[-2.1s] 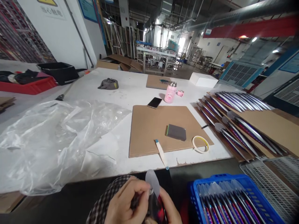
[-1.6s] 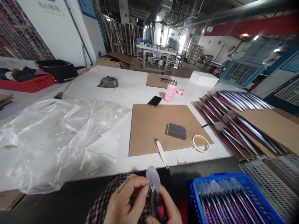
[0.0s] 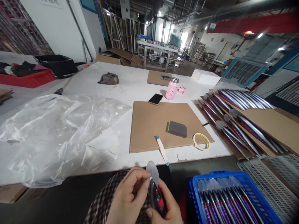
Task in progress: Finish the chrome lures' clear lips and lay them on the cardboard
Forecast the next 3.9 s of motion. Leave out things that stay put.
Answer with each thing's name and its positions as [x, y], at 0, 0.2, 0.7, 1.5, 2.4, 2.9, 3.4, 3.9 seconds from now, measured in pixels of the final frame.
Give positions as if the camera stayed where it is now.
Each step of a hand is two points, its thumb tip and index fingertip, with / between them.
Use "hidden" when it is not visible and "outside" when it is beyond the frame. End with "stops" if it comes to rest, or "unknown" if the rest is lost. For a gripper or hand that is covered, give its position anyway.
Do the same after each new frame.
left hand: [148, 180]/[151, 179] [148, 185]/[149, 182] [139, 176]/[146, 174] [149, 179]/[149, 176] [145, 181]/[149, 179] [145, 183]/[149, 180] [146, 182]/[149, 183] [147, 180]/[149, 180]

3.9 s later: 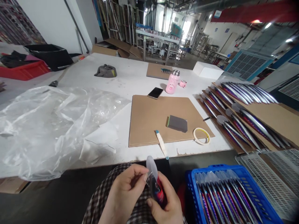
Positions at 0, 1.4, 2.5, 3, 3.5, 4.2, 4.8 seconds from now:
left hand: [146, 174]/[148, 174] [143, 173]/[149, 170] [141, 175]/[145, 176] [139, 176]/[144, 176] [141, 177]/[146, 178] [141, 180]/[146, 181] [142, 180]/[146, 182]
right hand: [152, 202]/[157, 175] [147, 202]/[151, 173] [150, 206]/[150, 175] [156, 208]/[149, 176] [152, 210]/[151, 176] [149, 209]/[154, 177] [150, 207]/[155, 177]

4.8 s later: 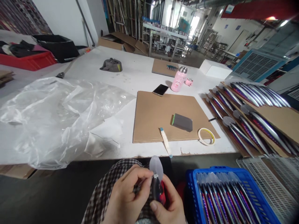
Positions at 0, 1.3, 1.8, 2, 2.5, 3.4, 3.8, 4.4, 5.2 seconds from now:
left hand: [146, 177]/[151, 179] [145, 178]/[148, 176] [144, 171]/[150, 170] [145, 173]/[148, 175] [146, 176]/[150, 180] [145, 174]/[152, 174] [145, 175]/[149, 178] [142, 173]/[145, 174] [147, 178]/[150, 173]
right hand: [154, 203]/[159, 174] [153, 197]/[159, 171] [152, 197]/[158, 171] [151, 198]/[158, 171] [153, 195]/[160, 174] [152, 196]/[157, 170] [151, 197]/[158, 172] [157, 199]/[158, 171] [162, 206]/[153, 172]

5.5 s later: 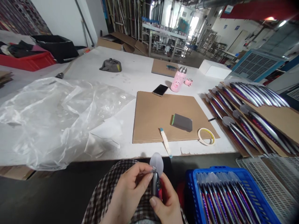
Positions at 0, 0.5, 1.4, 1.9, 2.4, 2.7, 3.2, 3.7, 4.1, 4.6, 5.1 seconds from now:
chrome and red lure with clear lip: [156, 183] [155, 183] [158, 187] [155, 190] [154, 192] [154, 192] [154, 191] [154, 189] stops
left hand: [149, 173]/[153, 172] [148, 170]/[151, 172] [146, 176]/[150, 181] [145, 180]/[149, 184] [145, 184]/[148, 189] [145, 182]/[147, 187] [144, 183]/[148, 182] [145, 178]/[149, 178] [147, 176]/[152, 171] [144, 173]/[149, 170] [141, 174]/[145, 176]
right hand: [152, 199]/[157, 172] [148, 199]/[155, 172] [162, 211]/[153, 174] [153, 216]/[153, 177] [147, 214]/[154, 178] [148, 215]/[154, 179] [149, 214]/[154, 178] [150, 212]/[153, 176] [161, 211]/[145, 173] [158, 209]/[147, 182] [158, 214]/[145, 179]

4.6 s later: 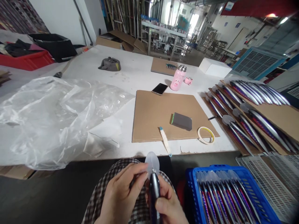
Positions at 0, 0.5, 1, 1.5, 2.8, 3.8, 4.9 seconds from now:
chrome and red lure with clear lip: [154, 186] [154, 187] [154, 187] [154, 187] [159, 174] [154, 188] [160, 189]
left hand: [143, 172]/[148, 169] [141, 173]/[144, 175] [143, 177]/[147, 180] [143, 178]/[147, 181] [156, 168]/[155, 160] [125, 157]/[144, 149] [147, 183]/[144, 190]
right hand: [157, 208]/[146, 180] [157, 213]/[144, 178] [152, 211]/[151, 174] [150, 210]/[152, 175] [152, 192]/[157, 168] [159, 215]/[143, 185] [161, 220]/[152, 178]

